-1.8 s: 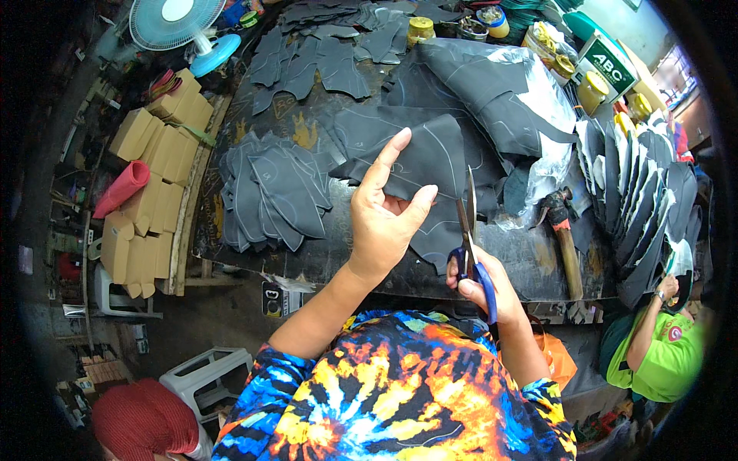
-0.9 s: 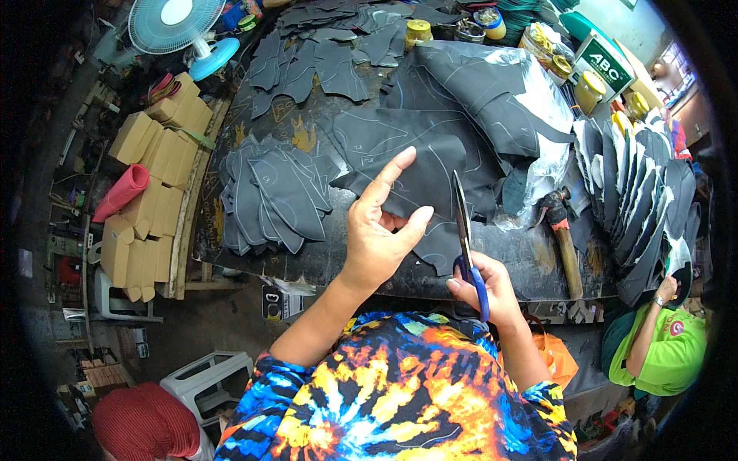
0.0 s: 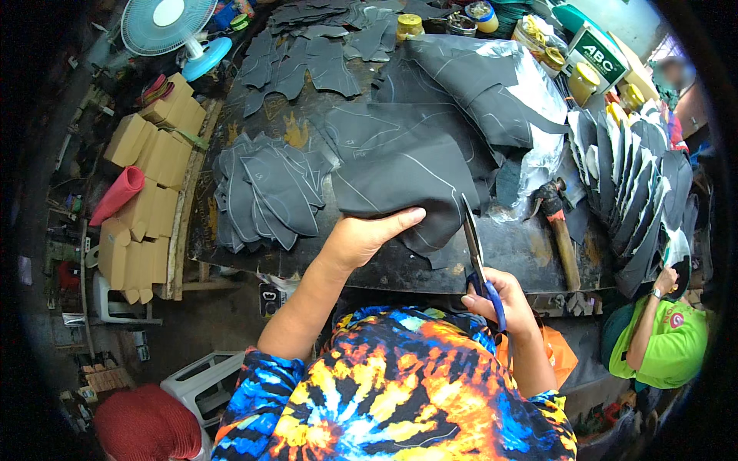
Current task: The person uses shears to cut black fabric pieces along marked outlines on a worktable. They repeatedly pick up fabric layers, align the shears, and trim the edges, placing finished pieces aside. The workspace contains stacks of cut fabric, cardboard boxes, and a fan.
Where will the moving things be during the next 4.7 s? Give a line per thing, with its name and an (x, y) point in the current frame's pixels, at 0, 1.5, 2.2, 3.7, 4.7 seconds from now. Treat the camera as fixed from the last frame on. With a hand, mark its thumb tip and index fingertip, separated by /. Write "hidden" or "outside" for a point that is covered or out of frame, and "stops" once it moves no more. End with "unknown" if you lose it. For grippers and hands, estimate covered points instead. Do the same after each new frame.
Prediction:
blue-handled shears: (479, 266) (469, 271) (464, 280) (456, 271) (476, 230)
small black marked fabric piece: (409, 187) (405, 219) (405, 232) (412, 252) (424, 198)
left hand: (412, 216)/(412, 189) (398, 240)/(404, 208) (399, 223)/(352, 158) (420, 254)/(405, 177) (433, 238)/(445, 229)
right hand: (461, 301)/(477, 300) (462, 308)/(474, 303) (453, 312)/(462, 310) (444, 304)/(459, 301) (451, 261)/(463, 261)

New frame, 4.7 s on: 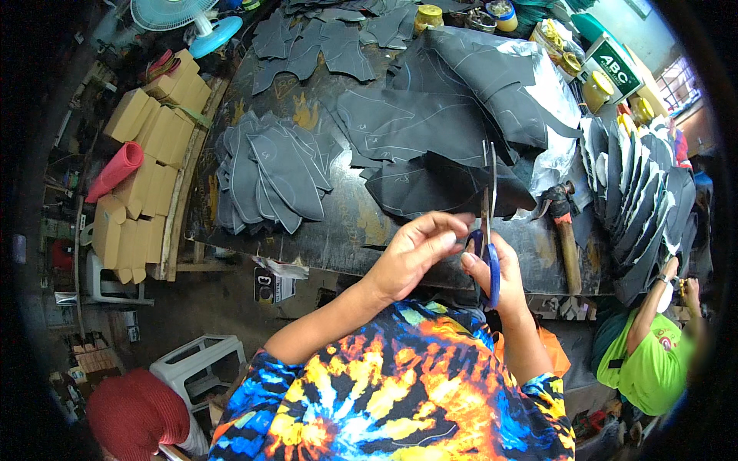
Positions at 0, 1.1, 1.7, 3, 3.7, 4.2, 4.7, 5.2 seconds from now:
blue-handled shears: (487, 226) (478, 224) (482, 245) (490, 258) (486, 253) (491, 250) (515, 237) (541, 231)
small black marked fabric piece: (438, 188) (442, 168) (441, 164) (454, 207) (460, 222) (464, 231) (337, 195) (277, 171)
left hand: (445, 230)/(457, 222) (468, 191)/(450, 146) (456, 192)/(443, 136) (452, 218)/(450, 153) (456, 238)/(452, 166) (466, 242)/(472, 188) (338, 175)/(332, 121) (419, 201)/(419, 149)
right hand: (460, 256)/(471, 256) (448, 256)/(456, 253) (461, 276)/(471, 275) (462, 278)/(463, 266) (461, 282)/(463, 275) (463, 279)/(472, 275) (489, 263)/(498, 268) (521, 242)/(519, 243)

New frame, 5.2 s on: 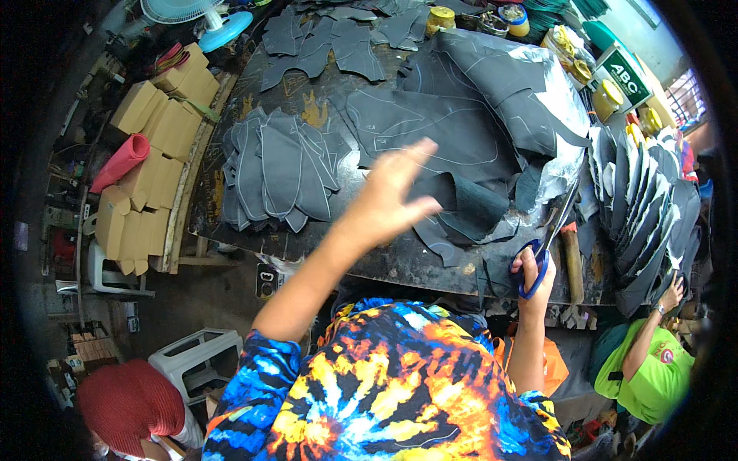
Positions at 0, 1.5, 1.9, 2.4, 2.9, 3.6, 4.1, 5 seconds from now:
blue-handled shears: (547, 240) (516, 250) (490, 267) (524, 240) (480, 270) (476, 273) (477, 273) (484, 274)
large black marked fabric sheet: (432, 129) (448, 161) (433, 197) (468, 188) (419, 170) (416, 163) (417, 176) (430, 190)
left hand: (425, 205)/(427, 152) (441, 104)/(439, 103) (406, 175)/(421, 184) (444, 215)/(452, 192) (421, 166)/(415, 139) (423, 170)/(410, 141) (434, 202)/(424, 167) (402, 215)/(405, 167)
right hand: (525, 250)/(524, 251) (487, 268)/(498, 271) (470, 294)/(475, 294) (475, 272)/(489, 265) (475, 318)/(470, 298) (461, 308)/(477, 305) (449, 299)/(456, 290) (453, 303)/(446, 274)

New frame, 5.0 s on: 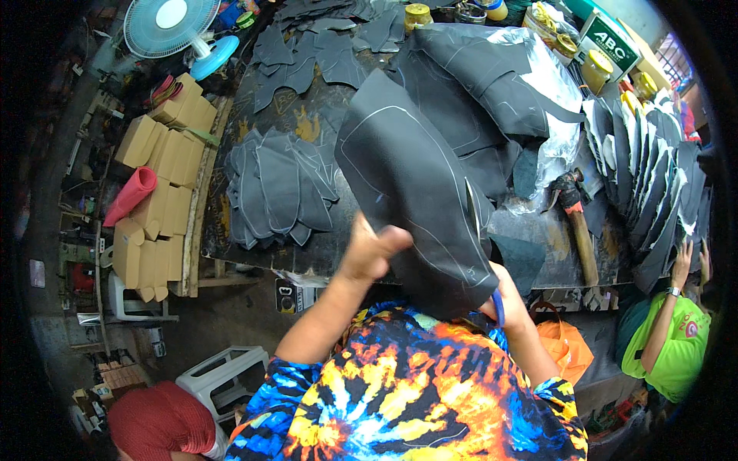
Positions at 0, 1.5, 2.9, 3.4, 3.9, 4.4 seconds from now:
blue-handled shears: (489, 267) (480, 252) (497, 242) (503, 235) (479, 219) (502, 218)
large black marked fabric sheet: (415, 190) (424, 191) (443, 212) (446, 213) (405, 173) (429, 192)
left hand: (392, 219)/(394, 170) (413, 189)/(385, 101) (444, 220)/(458, 129) (443, 230)/(438, 119) (368, 132)/(360, 117) (452, 242)/(472, 211)
right hand: (459, 299)/(450, 271) (460, 288)/(473, 284) (478, 279)/(487, 268) (484, 270)/(494, 265) (451, 245)/(463, 249) (474, 249)/(477, 250)

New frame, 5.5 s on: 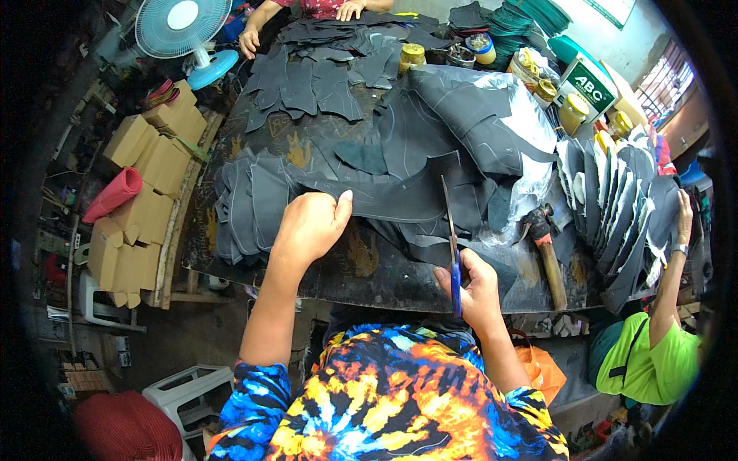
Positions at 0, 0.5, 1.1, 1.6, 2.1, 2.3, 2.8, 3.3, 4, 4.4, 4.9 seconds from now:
blue-handled shears: (454, 251) (462, 247) (465, 244) (460, 233) (468, 238) (470, 244) (468, 253) (471, 247) (482, 222) (463, 221) (455, 261)
large black marked fabric sheet: (386, 198) (389, 189) (425, 180) (403, 182) (409, 190) (413, 188) (412, 178) (409, 185) (404, 187) (392, 216) (384, 201)
left hand: (351, 197)/(325, 225) (337, 184)/(335, 171) (417, 177)/(447, 173) (438, 195)/(439, 193) (448, 209)/(450, 202) (442, 212)/(442, 198) (432, 206)/(426, 188) (424, 213)/(420, 191) (417, 223)/(416, 200) (381, 221)/(385, 197) (373, 209)/(375, 182)
right hand: (437, 272)/(454, 274) (435, 275)/(452, 276) (441, 277)/(443, 277) (432, 252)/(437, 252) (438, 254)/(440, 234) (439, 263)/(445, 260) (441, 279)/(454, 282) (443, 276)/(456, 278) (456, 248)/(465, 251) (436, 255)/(436, 242) (439, 296)/(445, 287)

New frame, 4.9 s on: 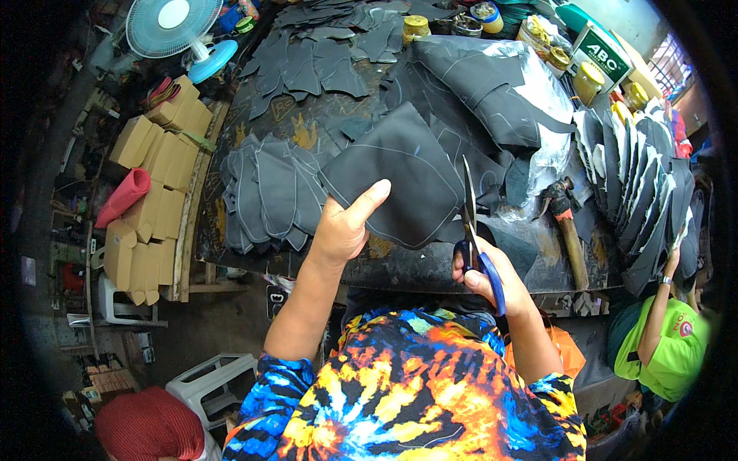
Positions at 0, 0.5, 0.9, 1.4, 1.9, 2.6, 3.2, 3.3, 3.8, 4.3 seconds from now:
blue-handled shears: (473, 240) (473, 251) (472, 260) (473, 262) (468, 266) (460, 268) (456, 273) (455, 275) (454, 267) (451, 261)
large black marked fabric sheet: (394, 179) (389, 185) (391, 194) (405, 220) (416, 240) (416, 250) (418, 254) (416, 256) (422, 254) (416, 259)
left hand: (382, 187)/(383, 159) (390, 193)/(385, 163) (402, 210)/(388, 168) (411, 237)/(404, 180) (422, 265)/(421, 210) (412, 243)/(399, 182) (401, 237)/(396, 174) (400, 238)/(396, 174) (417, 247)/(407, 176) (418, 251)/(398, 177)
right hand: (457, 277)/(462, 267) (457, 284)/(472, 281) (458, 294)/(471, 292) (463, 294)/(480, 293) (458, 298)/(472, 296) (447, 300)/(457, 295) (443, 304)/(451, 297) (442, 304)/(450, 301) (431, 293)/(426, 276) (427, 288)/(421, 271)

